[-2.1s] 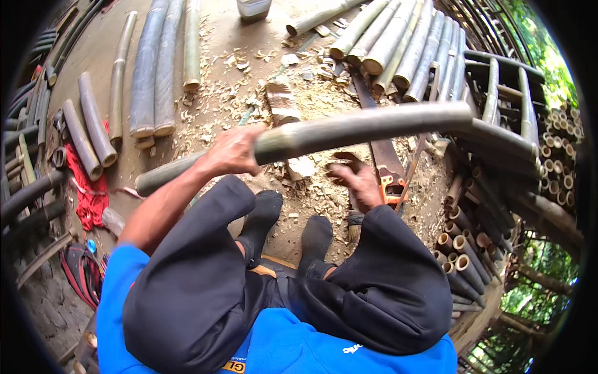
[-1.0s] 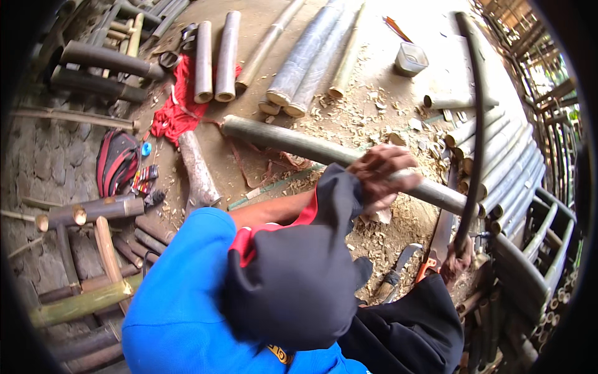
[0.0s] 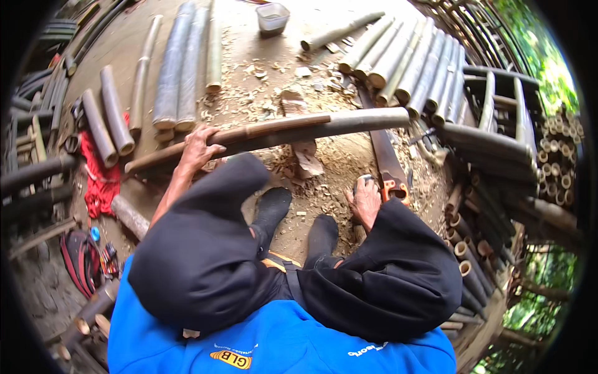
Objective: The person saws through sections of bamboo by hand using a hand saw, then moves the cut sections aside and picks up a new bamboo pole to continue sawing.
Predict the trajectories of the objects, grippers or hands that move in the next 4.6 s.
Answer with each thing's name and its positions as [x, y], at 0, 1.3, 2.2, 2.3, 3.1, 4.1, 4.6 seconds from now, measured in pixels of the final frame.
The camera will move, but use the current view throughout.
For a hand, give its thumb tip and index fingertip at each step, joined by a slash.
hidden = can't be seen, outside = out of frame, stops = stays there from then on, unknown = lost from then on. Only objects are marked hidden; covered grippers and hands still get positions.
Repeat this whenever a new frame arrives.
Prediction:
grey-green bamboo pole: [271, 137] [280, 134] [356, 160] [356, 160] [275, 121] [281, 125] [286, 128]
thin brown bamboo measuring strip: [229, 137] [244, 130] [477, 174] [486, 180] hidden [424, 307] [424, 307]
curved machete with wrapped handle: [363, 201] [343, 191] hidden hidden [365, 192] stops
left hand: [223, 149]/[219, 130] [240, 143]/[236, 127] [327, 79]/[365, 69] [349, 75]/[392, 72] [277, 134]/[272, 105] [293, 141]/[282, 113] [283, 140]/[275, 112]
right hand: [348, 193]/[360, 182] [334, 180]/[336, 180] [376, 161]/[390, 144] [384, 167]/[398, 155] [470, 310]/[478, 290] unknown

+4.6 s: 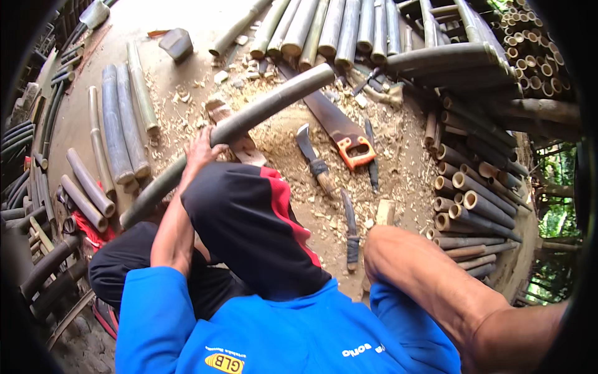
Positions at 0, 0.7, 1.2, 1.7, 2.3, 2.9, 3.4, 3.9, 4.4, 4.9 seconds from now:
hand saw with orange handle: [332, 120] [329, 116] [362, 177] [277, 150] [250, 116] [269, 158] [262, 141] [250, 112] [263, 144] [276, 162]
left hand: [222, 146]/[206, 125] [220, 150]/[212, 129] [225, 115]/[216, 111] [244, 111]/[235, 113] [244, 111]/[235, 117] [248, 141]/[232, 116] stops

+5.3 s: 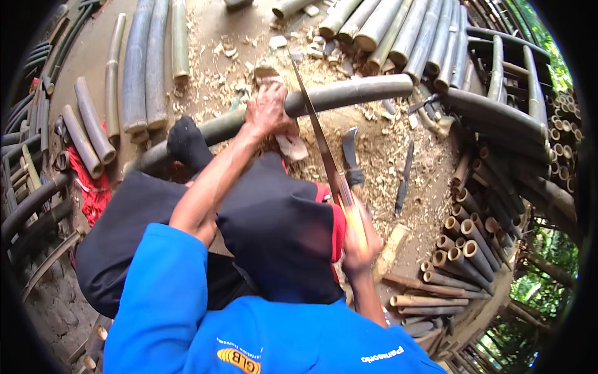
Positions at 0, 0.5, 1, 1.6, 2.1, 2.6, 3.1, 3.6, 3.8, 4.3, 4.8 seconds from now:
grey-green bamboo pole: [264, 112] [267, 108] [265, 115] [267, 108] [268, 108] [266, 109] [268, 112] [268, 105] [280, 109] [294, 120] [293, 115]
hand saw with orange handle: [327, 159] [335, 185] [334, 188] [316, 110] [313, 103] [316, 129] [313, 102] [311, 102] [314, 118] [307, 110] [333, 207]
left hand: [288, 118]/[282, 92] [292, 127]/[281, 94] [290, 122]/[282, 95] [289, 117]/[284, 89] [290, 117]/[288, 90] [289, 116]/[286, 90] [291, 119]/[288, 95] [293, 108]/[286, 82] [340, 83]/[325, 51] [343, 125]/[333, 107] [345, 122]/[333, 106]
right hand: [346, 220]/[350, 196] [352, 241]/[357, 218] [356, 251]/[359, 226] [330, 164]/[332, 146] [330, 152]/[331, 136] [333, 184]/[337, 165] [327, 156]/[328, 141] [323, 140]/[322, 130] [316, 151]/[325, 133] [302, 170]/[322, 147] [333, 256]/[344, 234]

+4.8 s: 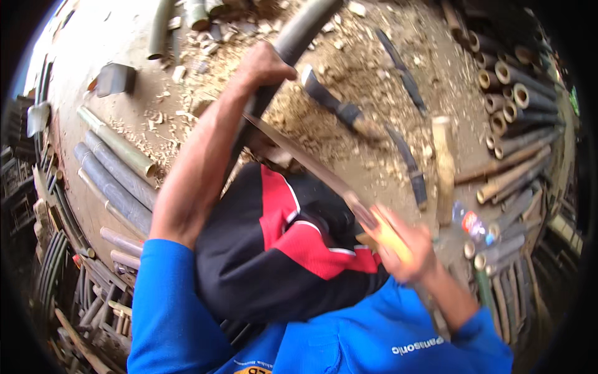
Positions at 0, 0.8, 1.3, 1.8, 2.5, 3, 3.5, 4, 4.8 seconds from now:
grey-green bamboo pole: [245, 117] [245, 125] [243, 121] [245, 123] [247, 117] [247, 115] [249, 117] [248, 114] [236, 162]
hand saw with orange handle: [332, 182] [327, 178] [334, 180] [332, 178] [257, 121] [286, 139] [326, 167] [326, 162] [365, 67]
left hand: [296, 75]/[276, 71] [295, 72]/[274, 66] [290, 73]/[270, 66] [290, 68]/[268, 59] [297, 71]/[273, 63] [290, 69]/[266, 63] [291, 72]/[269, 63] [293, 73]/[273, 63] [309, 59]/[285, 28]
right hand: [364, 232]/[361, 204] [355, 222]/[352, 193] [363, 228]/[360, 200] [365, 217]/[363, 189] [300, 171]/[302, 146] [333, 194]/[330, 169] [358, 209]/[355, 175] [373, 219]/[375, 185] [377, 128]/[389, 88]

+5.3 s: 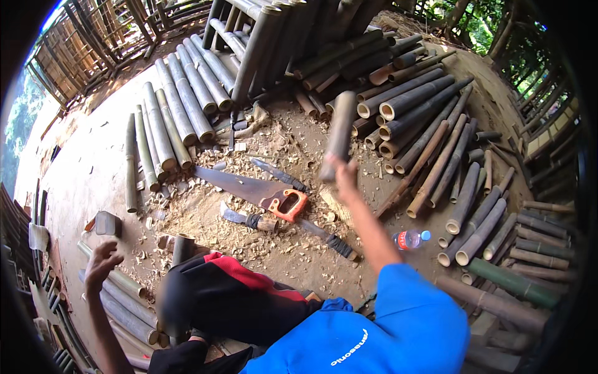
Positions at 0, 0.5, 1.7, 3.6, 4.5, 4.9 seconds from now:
grey-green bamboo pole: [179, 271] [179, 271] [188, 301] [119, 320] stops
left hand: [120, 260]/[113, 244] [134, 327]/[129, 317] [201, 324]/[184, 320] [210, 216]/[184, 196] [219, 227]/[190, 202] unknown
right hand: [329, 155]/[341, 152] [283, 176]/[283, 178] [296, 242]/[288, 252] [192, 168]/[197, 164] [229, 104]/[230, 98] [228, 105]/[231, 103]

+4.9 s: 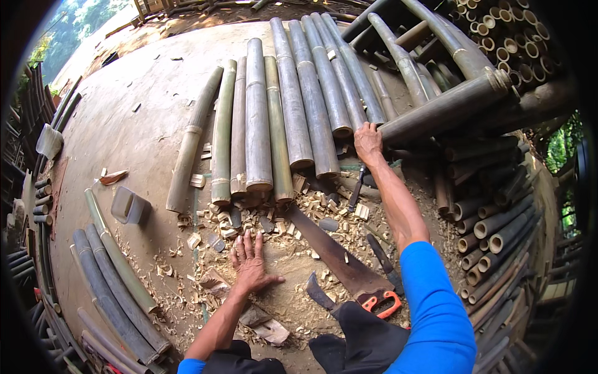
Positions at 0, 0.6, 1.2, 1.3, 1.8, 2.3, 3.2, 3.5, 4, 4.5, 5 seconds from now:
blue-grey bamboo pole: [339, 70] [339, 68] [335, 94] [337, 105] [330, 121] [307, 174] [305, 180] [274, 216] [253, 298] [256, 289] [261, 276]
right hand: [358, 135]/[361, 133] [345, 124]/[349, 121] [370, 165]/[348, 162] [382, 170]/[346, 173] [336, 197]/[346, 185] [292, 312]/[304, 284] [287, 309]/[303, 284] [324, 258]/[324, 246] [305, 248]/[297, 247] [306, 322]/[308, 306] [387, 319]/[393, 306]

